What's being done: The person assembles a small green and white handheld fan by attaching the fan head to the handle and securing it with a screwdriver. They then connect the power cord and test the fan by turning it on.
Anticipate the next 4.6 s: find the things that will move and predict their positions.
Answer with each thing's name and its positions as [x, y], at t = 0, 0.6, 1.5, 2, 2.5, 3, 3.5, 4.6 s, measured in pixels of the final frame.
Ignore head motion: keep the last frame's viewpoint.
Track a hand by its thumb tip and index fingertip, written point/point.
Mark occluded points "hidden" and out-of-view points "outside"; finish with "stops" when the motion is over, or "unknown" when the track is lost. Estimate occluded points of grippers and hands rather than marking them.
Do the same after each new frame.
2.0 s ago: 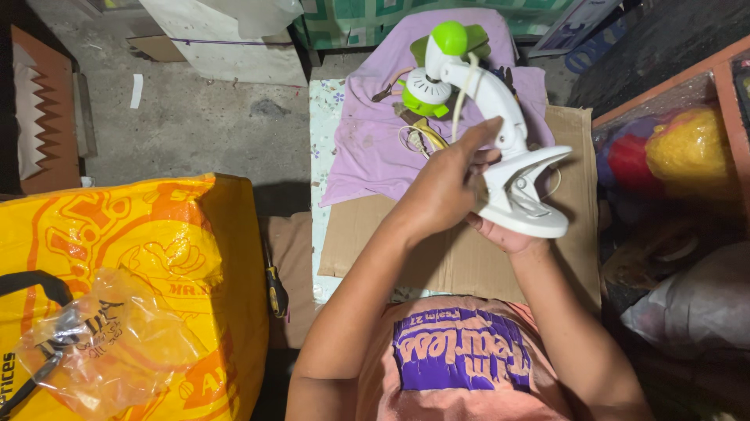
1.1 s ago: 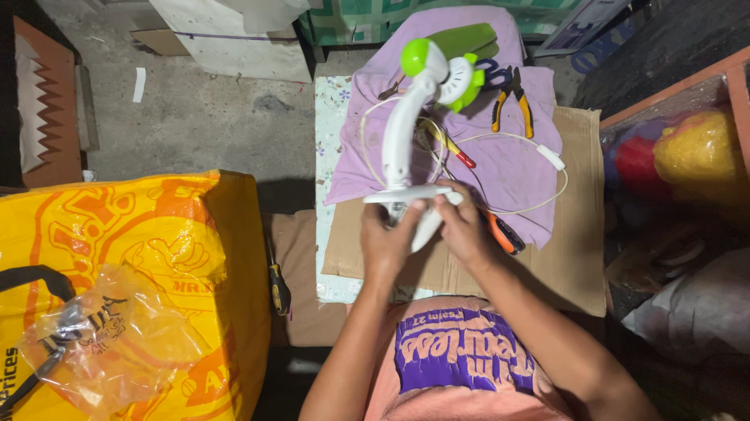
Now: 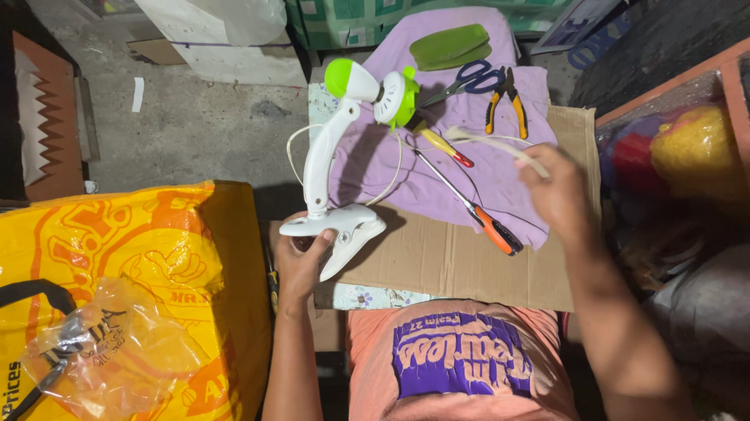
white and green clip fan body with cord: [328, 146] [354, 157] [396, 160] [376, 160] [336, 179] [371, 173] [415, 184] [327, 153]
left hand: [332, 232]/[312, 214] [330, 245]/[314, 213] [353, 215]/[309, 158] [370, 175]/[357, 144] [329, 195]/[324, 167] [362, 190]/[360, 158] [390, 195]/[397, 155] [293, 135]/[330, 135]
right hand: [523, 169]/[523, 160] [497, 197]/[516, 163] [433, 149]/[416, 147] [407, 192]/[400, 173] [485, 169]/[506, 158] [469, 175]/[442, 166] [399, 211]/[394, 184] [429, 224]/[429, 221]

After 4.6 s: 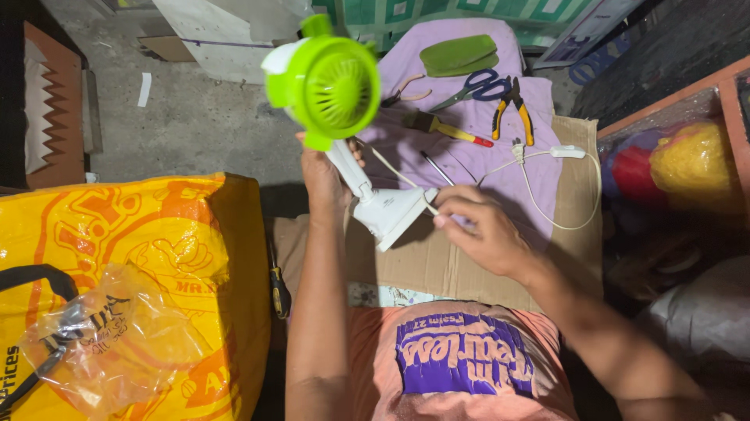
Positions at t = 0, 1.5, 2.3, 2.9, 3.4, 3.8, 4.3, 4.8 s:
white and green clip fan body with cord: [340, 150] [363, 117] [391, 139] [410, 144] [423, 155] [400, 159] [378, 104] [389, 158]
left hand: [308, 130]/[344, 132] [403, 143]/[388, 115] [422, 182]/[423, 141] [439, 188]/[443, 150] [434, 193]/[421, 162] [385, 127]/[398, 118] [393, 119]/[400, 80] [298, 121]/[326, 134]
right hand: [441, 222]/[440, 219] [424, 227]/[412, 202] outside [469, 155]/[446, 123] [449, 164]/[432, 160] [425, 192]/[418, 162] [428, 277]/[412, 236] [499, 63]/[485, 85]

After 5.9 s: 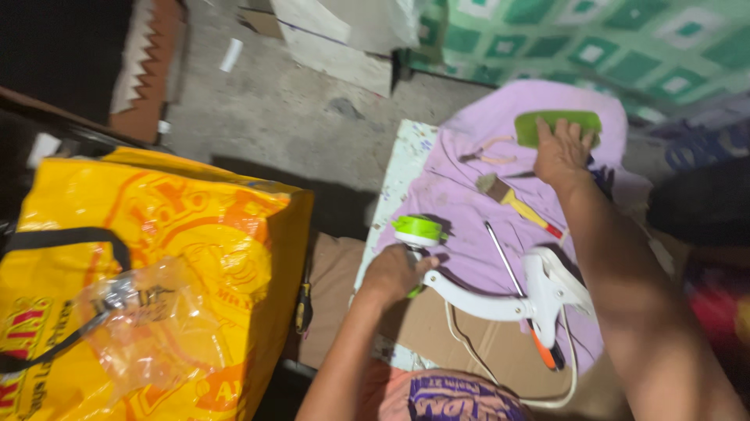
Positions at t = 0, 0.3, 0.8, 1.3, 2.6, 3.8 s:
stack of green fan blades: [558, 127] [567, 137] [563, 157] [474, 247] [501, 249] [501, 249]
single translucent green fan blade: hidden hidden hidden hidden [493, 207] [363, 168]
left hand: [436, 262]/[402, 262] [436, 264]/[405, 261] [403, 237]/[381, 228] [446, 223]/[451, 214] [459, 199]/[455, 190] [352, 175]/[348, 169]
right hand: [544, 159]/[542, 120] [552, 152]/[547, 125] [558, 168]/[550, 145] [468, 245]/[467, 224] [521, 206]/[521, 214] [430, 206]/[445, 180]

